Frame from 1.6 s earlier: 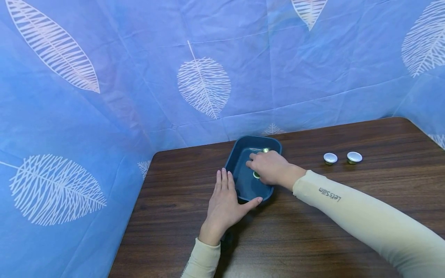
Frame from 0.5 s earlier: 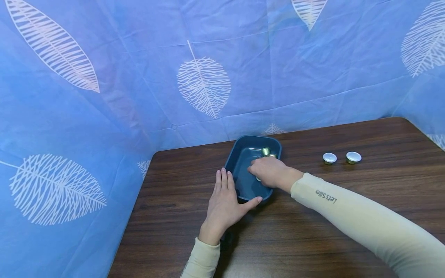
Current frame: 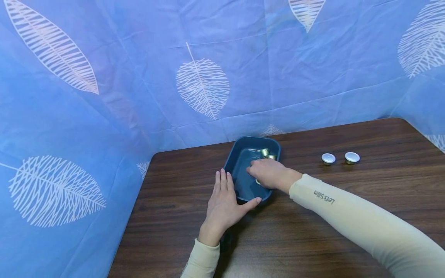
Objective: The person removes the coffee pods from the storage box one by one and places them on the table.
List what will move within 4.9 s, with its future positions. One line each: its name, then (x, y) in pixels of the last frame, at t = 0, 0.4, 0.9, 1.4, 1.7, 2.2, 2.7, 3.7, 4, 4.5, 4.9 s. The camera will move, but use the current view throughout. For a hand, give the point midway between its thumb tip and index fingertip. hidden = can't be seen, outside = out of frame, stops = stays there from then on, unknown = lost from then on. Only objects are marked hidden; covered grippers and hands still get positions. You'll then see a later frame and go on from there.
green coffee pod with silver lid: (258, 181) (255, 180) (253, 178) (257, 179) (256, 180) (258, 178) (259, 172) (275, 155) (284, 153) (293, 154) (295, 156)
right hand: (257, 177) (257, 178) (254, 177) (257, 177) (258, 178) (260, 177) (263, 174) (280, 158) (289, 156) (297, 158) (300, 160)

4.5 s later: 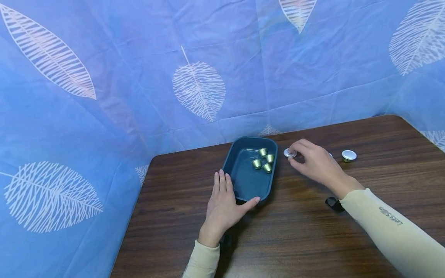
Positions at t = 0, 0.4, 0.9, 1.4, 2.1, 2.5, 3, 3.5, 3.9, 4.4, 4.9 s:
green coffee pod with silver lid: (290, 154) (292, 155) (293, 158) (298, 156) (305, 155) (308, 155) (307, 157) (308, 162) (309, 164) (310, 165) (312, 167)
right hand: (294, 157) (296, 159) (298, 162) (302, 160) (309, 160) (312, 160) (312, 162) (314, 165) (314, 167) (316, 169) (317, 171)

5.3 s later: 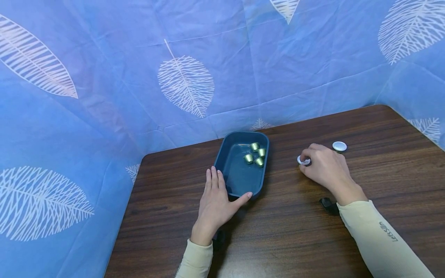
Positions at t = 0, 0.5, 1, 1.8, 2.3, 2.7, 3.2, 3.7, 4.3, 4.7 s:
green coffee pod with silver lid: (304, 161) (301, 158) (299, 154) (300, 155) (300, 155) (298, 154) stops
right hand: (307, 164) (307, 164) (305, 162) (322, 152) (315, 156) (304, 159) (300, 162) (308, 157) (317, 155) (317, 155)

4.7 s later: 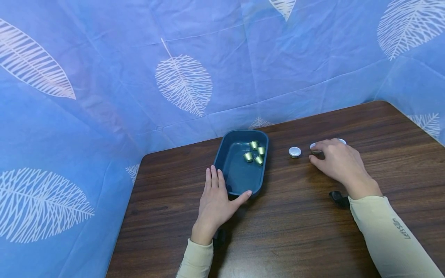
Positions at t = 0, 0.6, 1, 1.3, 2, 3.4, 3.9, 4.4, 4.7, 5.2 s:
right hand: (316, 153) (301, 153) (279, 151) (271, 152) (261, 152) (251, 163) (250, 161) stops

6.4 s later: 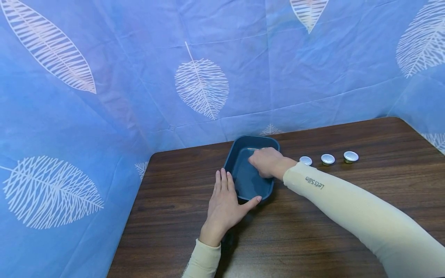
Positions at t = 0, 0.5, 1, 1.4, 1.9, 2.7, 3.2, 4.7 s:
green coffee pod with silver lid: hidden hidden (257, 165) (260, 165) (267, 163) (283, 146) (293, 150) (298, 176)
right hand: (261, 169) (256, 168) (258, 166) (261, 166) (269, 165) (286, 151) (297, 154) (301, 180)

